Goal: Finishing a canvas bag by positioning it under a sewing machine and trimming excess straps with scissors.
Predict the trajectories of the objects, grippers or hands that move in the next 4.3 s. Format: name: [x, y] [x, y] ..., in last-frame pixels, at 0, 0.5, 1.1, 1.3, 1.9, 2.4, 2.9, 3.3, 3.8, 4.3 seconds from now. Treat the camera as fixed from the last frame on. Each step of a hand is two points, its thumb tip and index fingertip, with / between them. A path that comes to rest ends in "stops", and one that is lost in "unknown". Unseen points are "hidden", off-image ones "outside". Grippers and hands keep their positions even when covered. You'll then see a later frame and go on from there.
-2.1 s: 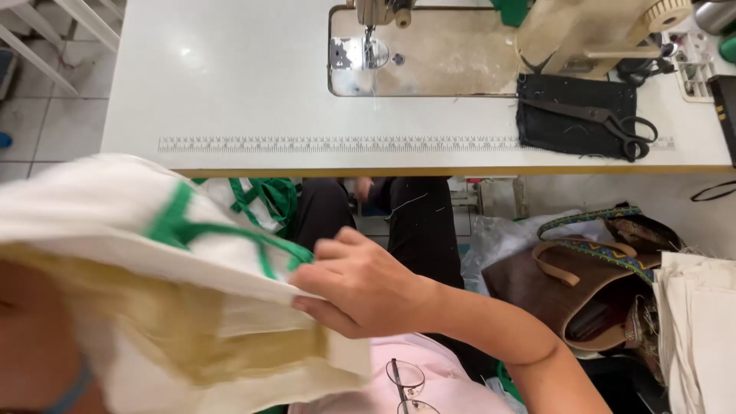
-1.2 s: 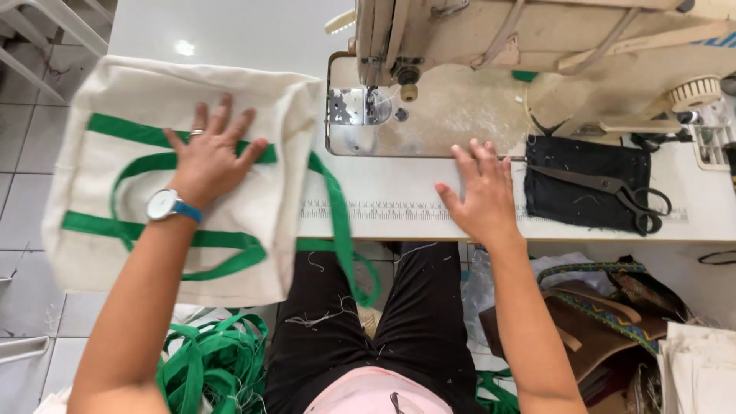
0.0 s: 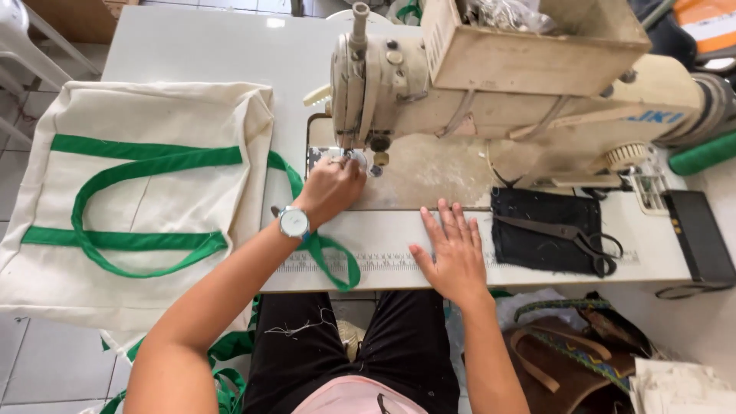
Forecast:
white canvas tote bag with green straps: [140, 201] [140, 201] [140, 201] [133, 194] [148, 206] [150, 204] [156, 208] [153, 190] [84, 237] [55, 283]
left hand: [355, 176]/[357, 175] [325, 137]/[322, 141] [263, 170]/[257, 162] [234, 336]/[238, 270] [258, 286]/[245, 279] [225, 265]/[225, 265] [234, 356]/[227, 293] [118, 297]/[111, 252] outside outside
right hand: [409, 249]/[422, 211] [409, 245]/[423, 210] [411, 245]/[425, 214] [389, 258]/[401, 213] [333, 223]/[341, 225] [339, 242]/[347, 177] [257, 297]/[255, 294] [215, 237]/[207, 229] [192, 222]/[195, 215] [159, 263]/[138, 260]

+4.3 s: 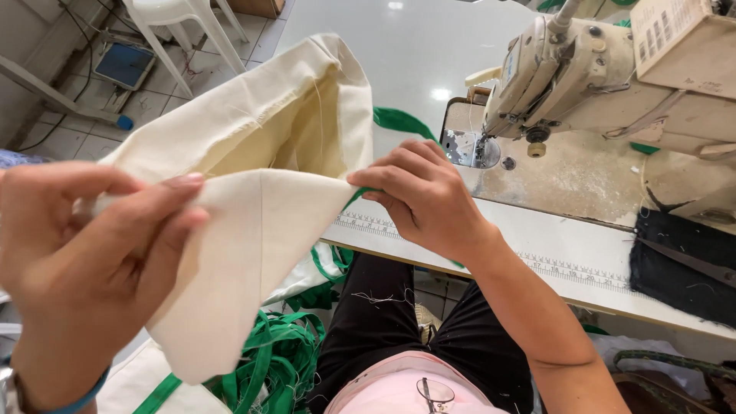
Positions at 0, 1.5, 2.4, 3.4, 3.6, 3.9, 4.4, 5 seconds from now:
white canvas tote bag with green straps: [247, 195] [339, 160] [342, 160] [393, 119] [392, 122] [388, 121] [390, 116] [392, 112]
left hand: [198, 200]/[185, 170] [382, 219]/[401, 216] [426, 217]/[424, 210] [477, 177]/[476, 158] [477, 180]/[477, 161] [475, 177]/[470, 160] [472, 163]/[471, 151] [464, 147]/[467, 144]
right hand: [364, 189]/[353, 182] [447, 224]/[423, 212] [476, 223]/[463, 218] [518, 159]/[528, 161] [497, 143]/[511, 140] [510, 155]/[530, 164] [539, 147]/[513, 144] [500, 158]/[498, 157]

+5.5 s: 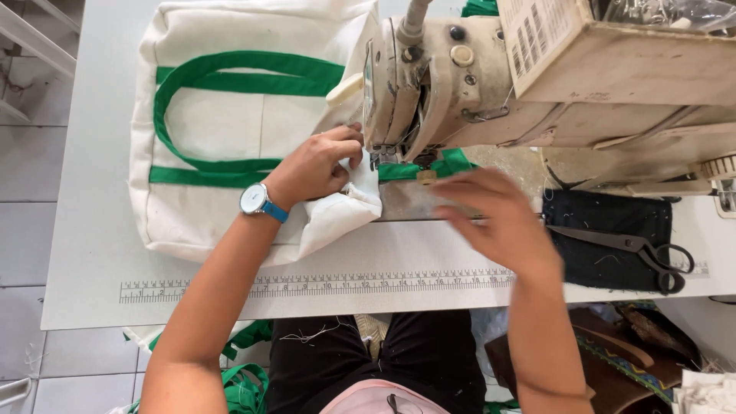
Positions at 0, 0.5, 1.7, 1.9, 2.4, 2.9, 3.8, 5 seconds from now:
white canvas tote bag with green straps: [255, 129] [253, 128] [246, 191] [250, 191] [214, 213] [233, 158] [230, 219] [233, 205]
left hand: [340, 170]/[351, 169] [336, 158]/[349, 162] [347, 306]/[348, 299] [352, 313]/[372, 288] outside/[315, 389] [305, 265]/[297, 245] [306, 308]/[335, 288] [327, 291]/[358, 271]
right hand: [445, 208]/[443, 196] [635, 195]/[634, 186] [386, 251]/[381, 243] [382, 251]/[375, 243] [379, 257]/[374, 251] [360, 267]/[356, 255] [365, 280]/[358, 270] [380, 288]/[370, 290]

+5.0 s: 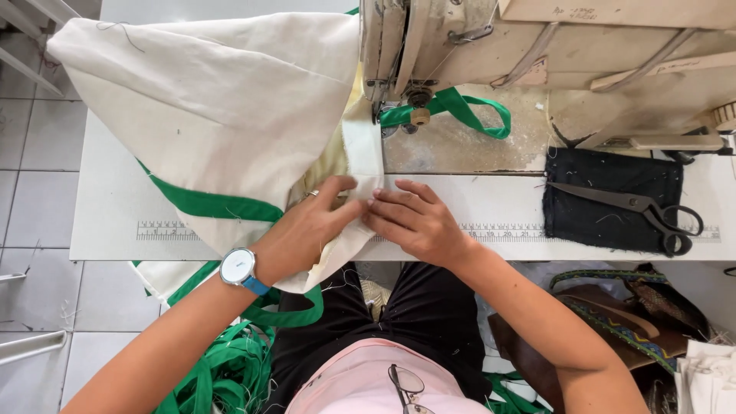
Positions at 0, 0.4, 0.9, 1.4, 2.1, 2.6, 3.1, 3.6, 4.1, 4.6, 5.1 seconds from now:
white canvas tote bag with green straps: [236, 132] [236, 129] [234, 120] [234, 121] [238, 120] [231, 111] [244, 103] [246, 80] [246, 68] [230, 64] [212, 138]
left hand: [325, 228]/[354, 207] [350, 224]/[362, 218] [347, 209]/[372, 190] [353, 189]/[349, 189] [366, 199]/[371, 188] [368, 213]/[379, 179] [356, 190]/[374, 164] [357, 152]/[372, 129] [350, 132]/[370, 112] [267, 80]/[248, 61] [285, 238]/[267, 220]
right hand: [371, 216]/[362, 219] [374, 216]/[368, 217] [377, 209]/[371, 214] [386, 185]/[380, 170] [380, 194]/[374, 195] [371, 206]/[372, 207] [374, 183]/[368, 186] [370, 149]/[365, 150] [380, 140]/[369, 139] [381, 135]/[376, 131] [389, 191]/[390, 196]

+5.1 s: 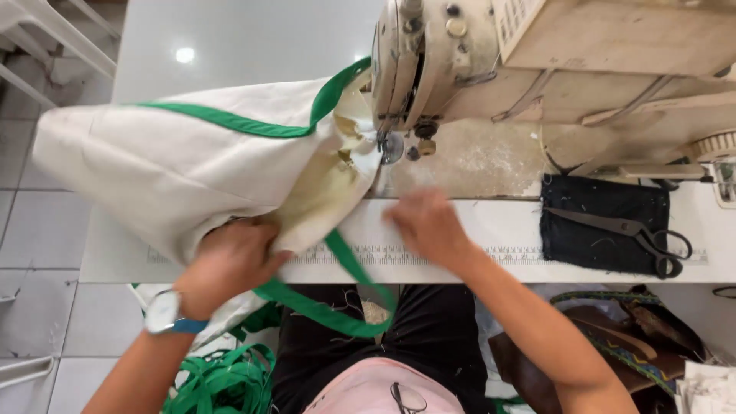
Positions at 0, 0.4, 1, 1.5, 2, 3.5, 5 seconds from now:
white canvas tote bag with green straps: [224, 167] [227, 162] [225, 170] [239, 184] [236, 183] [241, 187] [239, 131]
left hand: [291, 263]/[274, 245] [283, 249]/[277, 231] [278, 232]/[278, 230] [371, 233]/[347, 215] [355, 178]/[345, 159] [371, 197]/[368, 186] [283, 120]/[257, 115]
right hand: [392, 217]/[393, 222] [353, 238]/[362, 208] [341, 210]/[336, 206] [372, 241]/[373, 242] [377, 240]/[377, 242] [383, 240]/[380, 238] [385, 178]/[374, 168]

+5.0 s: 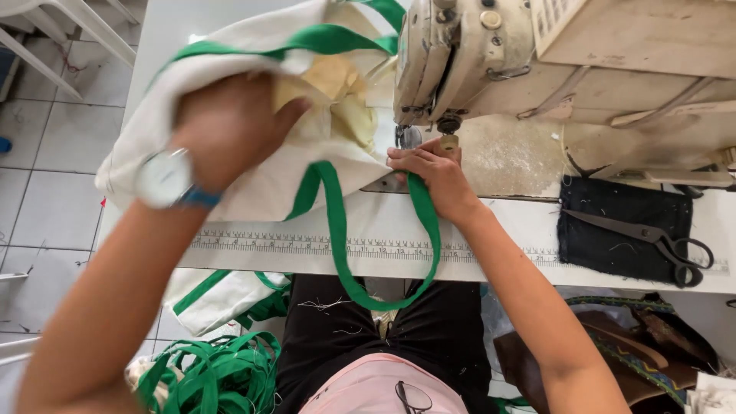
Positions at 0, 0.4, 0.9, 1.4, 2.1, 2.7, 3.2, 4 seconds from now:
white canvas tote bag with green straps: [259, 121] [295, 228] [267, 188] [272, 193] [288, 199] [304, 199] [297, 191] [290, 172]
left hand: [305, 111]/[278, 105] [408, 312]/[378, 292] [278, 112]/[300, 127] [322, 310]/[330, 303] [383, 213]/[402, 209] [384, 218]/[395, 207] [400, 217]/[412, 181] [400, 185]/[397, 159]
right hand: [401, 175]/[391, 165] [412, 198]/[390, 194] [424, 208]/[411, 189] [425, 230]/[406, 221] [416, 262]/[394, 240] [420, 247]/[396, 237] [404, 261]/[389, 248] [409, 221]/[393, 215]

